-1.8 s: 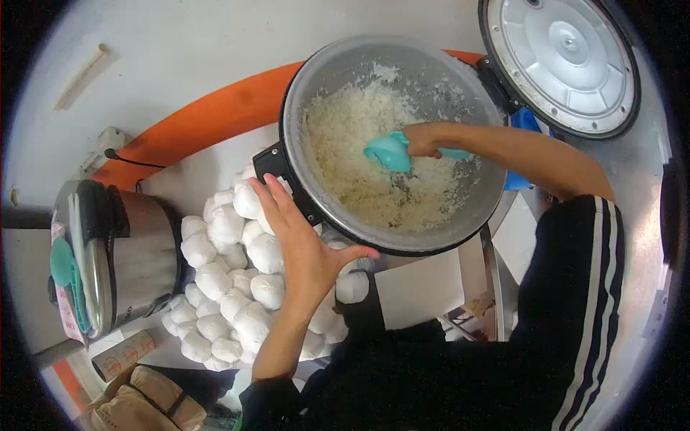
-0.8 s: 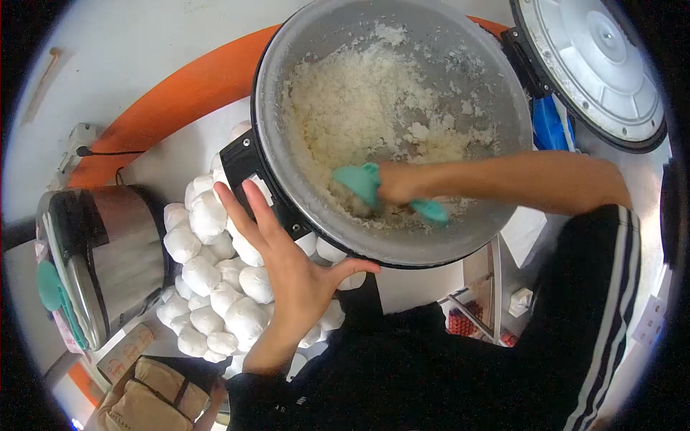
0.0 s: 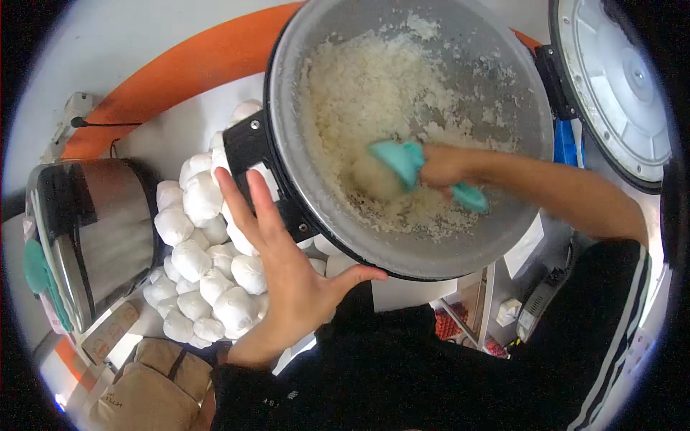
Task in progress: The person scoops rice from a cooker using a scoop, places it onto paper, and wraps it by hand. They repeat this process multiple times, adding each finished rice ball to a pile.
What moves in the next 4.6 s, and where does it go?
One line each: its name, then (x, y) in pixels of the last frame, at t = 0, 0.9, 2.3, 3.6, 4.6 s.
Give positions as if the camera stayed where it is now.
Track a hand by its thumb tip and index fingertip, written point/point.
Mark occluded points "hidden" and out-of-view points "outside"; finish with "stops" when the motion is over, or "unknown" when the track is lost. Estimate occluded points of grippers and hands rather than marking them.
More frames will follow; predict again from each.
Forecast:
teal rice scoop: (401, 163) (502, 259) (417, 260) hidden (467, 200)
white paper wrap with rice portion: (404, 292) (404, 292) (404, 292) (404, 292) (425, 303)
left hand: (379, 275)/(249, 169) (409, 308)/(402, 275) (398, 292)/(395, 251) (405, 302)/(402, 299) (401, 315)/(395, 310)
right hand: (425, 177)/(422, 180) (502, 318)/(493, 308) (427, 285)/(435, 264) (433, 287)/(436, 273) (458, 286)/(456, 281)

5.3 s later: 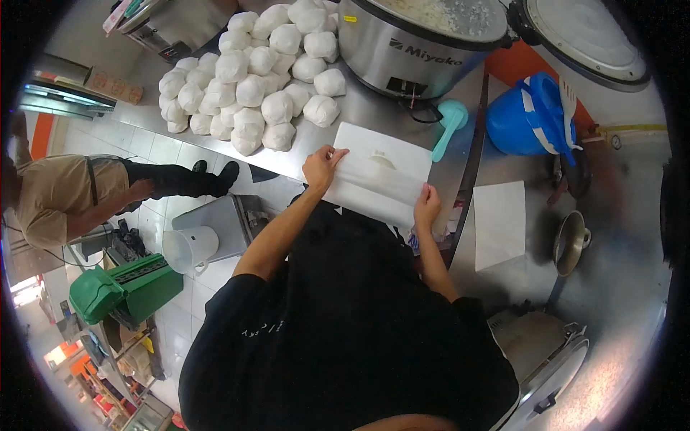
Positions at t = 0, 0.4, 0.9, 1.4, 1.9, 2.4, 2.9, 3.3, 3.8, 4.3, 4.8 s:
white paper wrap with rice portion: (379, 170) (378, 169) (379, 166) (374, 166) (375, 174) (378, 176) (380, 176) (380, 172) (379, 179) (389, 175) (384, 142)
left hand: (344, 152)/(333, 157) (379, 205)/(385, 177) (366, 141)/(372, 133) (377, 209)/(381, 180) (382, 210)/(380, 182) (353, 171)/(360, 167) (351, 175)/(356, 172) (364, 157)/(373, 148) (357, 176)/(358, 171) (394, 170)/(388, 156) (386, 129)/(388, 127)
right hand: (426, 184)/(424, 188) (411, 160)/(413, 149) (411, 159)/(411, 151) (387, 160)/(381, 148) (385, 181)/(379, 168) (398, 192)/(395, 181) (401, 197)/(400, 187) (401, 177)/(403, 168) (396, 188)/(398, 185) (395, 191)/(396, 183) (395, 155)/(403, 138)

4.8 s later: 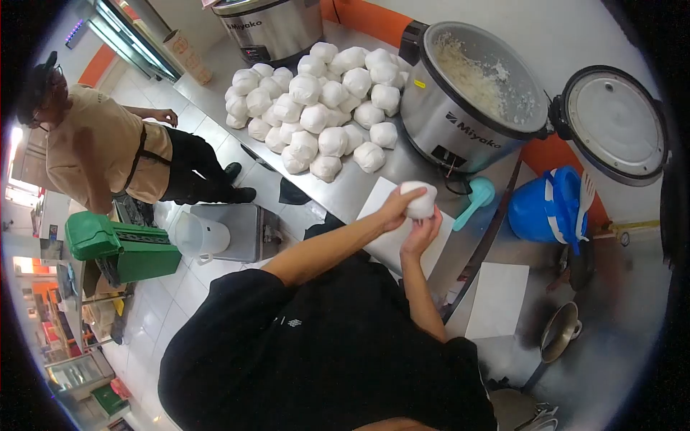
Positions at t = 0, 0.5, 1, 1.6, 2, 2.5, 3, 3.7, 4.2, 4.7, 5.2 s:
teal rice scoop: (479, 197) (480, 195) (546, 184) (435, 113) (461, 106) (432, 107) (463, 93) (426, 234) (416, 217) (479, 200) (477, 201)
white paper wrap with rice portion: (418, 200) (368, 115) (369, 57) hidden hidden hidden hidden hidden hidden hidden hidden
left hand: (424, 189)/(425, 188) (375, 108)/(363, 107) (365, 69)/(364, 60) (429, 68)/(428, 20) (429, 67)/(424, 18) (427, 68)/(424, 19) (429, 64)/(425, 14) (383, 222)/(410, 186) (379, 226)/(407, 187) (373, 224)/(375, 221) (376, 223)/(387, 218)
right hand: (424, 214)/(435, 201) (470, 214)/(498, 202) (526, 170)/(546, 171) (454, 116)/(448, 115) (475, 107)/(472, 106) (444, 101)/(444, 107) (483, 92)/(467, 90) (417, 240)/(435, 241) (405, 227)/(433, 221) (473, 209)/(498, 202) (435, 261)/(435, 252)

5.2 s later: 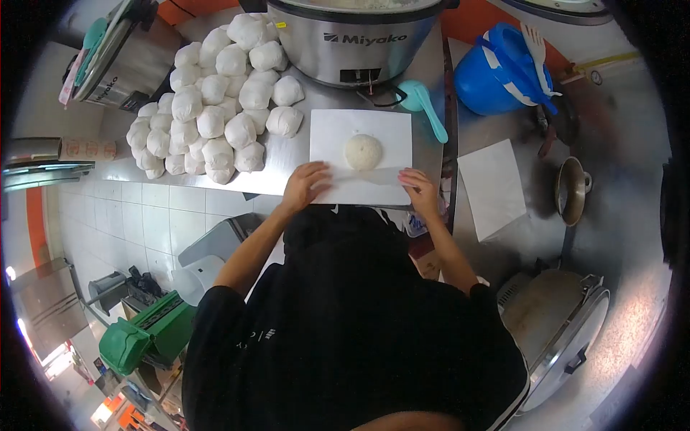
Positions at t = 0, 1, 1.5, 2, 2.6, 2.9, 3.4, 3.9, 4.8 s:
white paper wrap with rice portion: (362, 153) (343, 164) (349, 160) (339, 164) (343, 161) (351, 164) (357, 162) (359, 161) (367, 161)
left hand: (323, 183)/(330, 173) (354, 187)/(354, 163) (337, 142)/(341, 134) (362, 200)/(354, 168) (335, 169)/(341, 156) (326, 171)/(331, 163) (329, 170)/(334, 162) (337, 153)/(333, 148) (369, 154)/(353, 144)
right hand: (405, 185)/(400, 177) (383, 141)/(383, 129) (386, 149)/(388, 136) (353, 153)/(347, 145) (367, 172)/(355, 159) (381, 169)/(378, 165) (380, 172)/(378, 166) (378, 165)/(382, 159) (378, 184)/(380, 173)

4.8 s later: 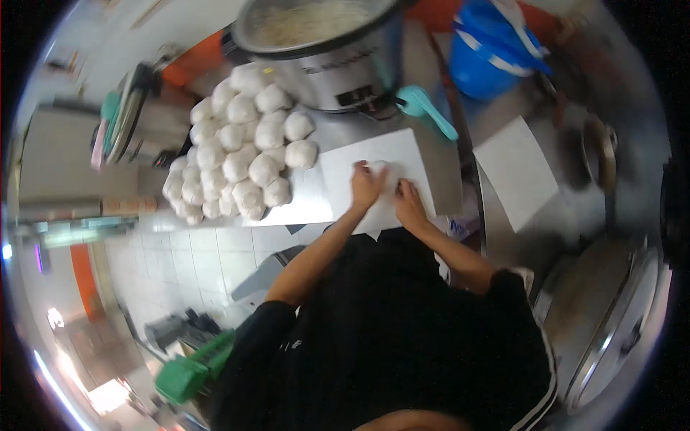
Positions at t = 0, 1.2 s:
white paper wrap with rice portion: (379, 175) (249, 140)
left hand: (382, 167)/(366, 162) (242, 134)/(252, 133)
right hand: (398, 195)/(398, 183) (431, 121)/(441, 94)

